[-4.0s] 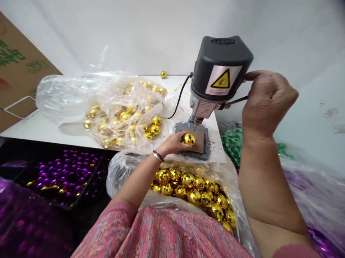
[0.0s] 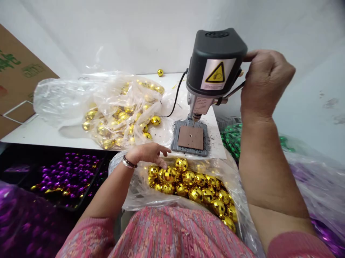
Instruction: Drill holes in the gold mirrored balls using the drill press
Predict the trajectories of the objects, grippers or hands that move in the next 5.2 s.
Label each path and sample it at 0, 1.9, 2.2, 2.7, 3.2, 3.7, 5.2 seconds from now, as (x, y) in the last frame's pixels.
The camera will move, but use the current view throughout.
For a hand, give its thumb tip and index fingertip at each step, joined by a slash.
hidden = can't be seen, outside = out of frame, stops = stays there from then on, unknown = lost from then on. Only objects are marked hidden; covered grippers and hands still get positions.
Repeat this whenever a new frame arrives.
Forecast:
gold mirrored ball: (156, 121) (188, 130) (190, 130) (191, 131) (191, 131) (192, 132) hidden
drill press lever with red knob: (236, 90) (231, 87) (230, 88) (232, 87) (232, 101) (229, 110) (236, 90)
left hand: (166, 165)/(171, 155) (188, 136)/(190, 123) (191, 135)/(190, 123) (194, 138)/(192, 124) (194, 139)/(191, 124) (194, 139)/(193, 125) (149, 142)/(148, 141)
right hand: (265, 55)/(239, 57) (259, 38)/(235, 58) (261, 39)/(235, 53) (263, 40)/(235, 54) (249, 94)/(234, 80) (236, 118)/(228, 104) (266, 61)/(240, 60)

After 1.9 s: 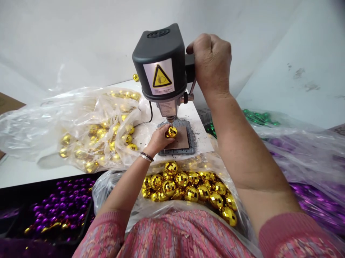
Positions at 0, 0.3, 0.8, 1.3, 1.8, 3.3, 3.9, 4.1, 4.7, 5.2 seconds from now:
gold mirrored ball: (132, 147) (132, 147) (132, 147) (132, 147) (132, 147) hidden (148, 140) (149, 143) (153, 139) (37, 158)
drill press lever with red knob: (194, 85) (193, 86) (194, 85) (192, 100) (193, 109) (197, 87) (196, 91) (196, 91) (195, 92) (194, 94)
left hand: (172, 139)/(172, 125) (175, 137)/(172, 125) (178, 139)/(175, 126) (178, 140)/(174, 126) (179, 140)/(176, 126) (136, 154)/(134, 153) (147, 137)/(148, 135) (151, 143)/(151, 140) (156, 146)/(155, 130) (31, 162)/(69, 136)
right hand: (201, 34)/(187, 56) (203, 34)/(185, 52) (204, 35)/(185, 52) (203, 91)/(188, 80) (201, 117)/(190, 104) (212, 55)/(190, 58) (209, 59)/(189, 63) (211, 61)/(190, 65) (209, 62)/(191, 67) (208, 70)/(190, 71)

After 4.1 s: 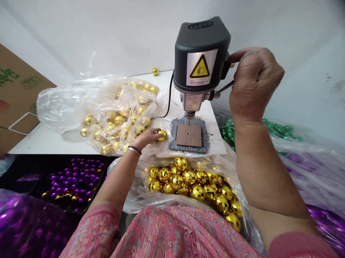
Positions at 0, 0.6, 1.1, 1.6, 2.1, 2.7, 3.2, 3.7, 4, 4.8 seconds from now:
gold mirrored ball: (162, 135) (168, 131) (69, 129) hidden hidden hidden hidden hidden hidden hidden
gold mirrored ball: hidden hidden hidden (145, 123) (152, 127) (163, 127) (160, 135) (162, 131) (179, 131) (185, 129)
left hand: (164, 136)/(164, 133) (170, 138)/(171, 123) (69, 131)/(97, 115) (140, 131)/(144, 126) (156, 131)/(153, 125) (157, 123)/(165, 125) (155, 138)/(161, 123) (164, 132)/(165, 123) (182, 137)/(178, 125) (186, 134)/(184, 124)
right hand: (251, 56)/(225, 60) (250, 57)/(226, 61) (247, 65)/(224, 65) (248, 68)/(223, 67) (249, 63)/(224, 67) (250, 62)/(224, 66) (249, 67)/(225, 68) (250, 65)/(223, 70) (250, 61)/(225, 68) (243, 59)/(223, 70)

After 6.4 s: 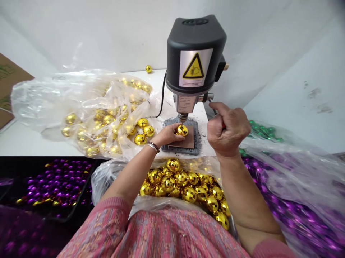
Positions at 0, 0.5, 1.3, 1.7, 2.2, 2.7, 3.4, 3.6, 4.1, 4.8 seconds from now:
gold mirrored ball: (149, 131) (149, 131) (150, 130) (166, 127) (177, 128) (182, 131) (183, 131) (183, 131) (182, 132) hidden
drill press lever with red knob: (213, 108) (217, 96) (218, 94) (219, 94) (218, 94) (218, 94) (215, 106) (214, 107) (209, 107) (221, 88)
left hand: (184, 139)/(184, 125) (184, 139)/(183, 125) (153, 132)/(150, 129) (169, 129)/(166, 120) (180, 132)/(176, 122) (183, 138)/(181, 125) (184, 138)/(181, 124) (184, 138)/(182, 124) (184, 138)/(182, 124) (190, 156)/(191, 135)
right hand: (220, 114)/(209, 103) (236, 86)/(220, 76) (242, 73)/(218, 70) (240, 71)/(219, 72) (237, 66)/(216, 71) (233, 68)/(215, 72) (223, 111)/(210, 100) (220, 115)/(209, 103) (216, 123)/(206, 113) (245, 56)/(221, 59)

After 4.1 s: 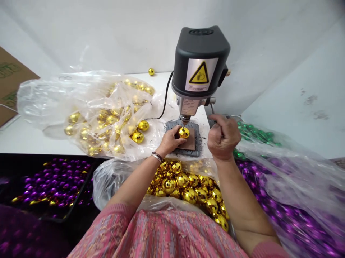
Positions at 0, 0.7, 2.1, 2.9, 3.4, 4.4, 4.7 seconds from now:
gold mirrored ball: (143, 126) (143, 126) hidden (182, 132) (180, 129) (184, 133) (184, 132)
drill press lever with red knob: (212, 110) (224, 93) (222, 91) (222, 98) (223, 99) (220, 111) (217, 112)
left hand: (185, 140)/(184, 126) (191, 158)/(193, 137) unknown
right hand: (219, 125)/(209, 116) (247, 63)/(225, 65) (245, 57)/(223, 67) (241, 77)/(221, 79) (241, 75)/(221, 82) (222, 112)/(208, 105) (219, 117)/(207, 110)

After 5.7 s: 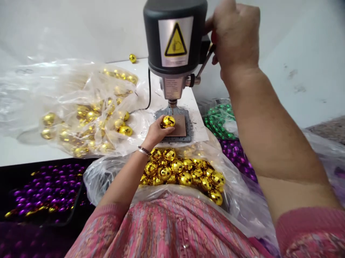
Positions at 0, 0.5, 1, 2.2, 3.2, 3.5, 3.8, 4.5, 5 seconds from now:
gold mirrored ball: (126, 131) (131, 131) (141, 133) (166, 118) (173, 121) (173, 121) (173, 120) (173, 121) (188, 158)
drill press lever with red knob: (205, 63) (205, 64) (205, 66) (206, 65) (201, 81) (202, 89) (201, 92) (203, 87) (203, 78)
left hand: (175, 129)/(170, 117) (134, 125)/(134, 124) (141, 139)/(138, 127) (172, 121)/(168, 117) (176, 128)/(173, 114) (176, 128)/(173, 114) (176, 128)/(174, 115) (177, 129)/(175, 117) (183, 165)/(190, 142)
right hand: (224, 5)/(200, 31) outside/(199, 29) (223, 8)/(202, 30) (219, 13)/(201, 34) (213, 72)/(197, 61) (207, 95)/(197, 76) (206, 101)/(203, 78) (216, 84)/(209, 64) (225, 52)/(207, 45)

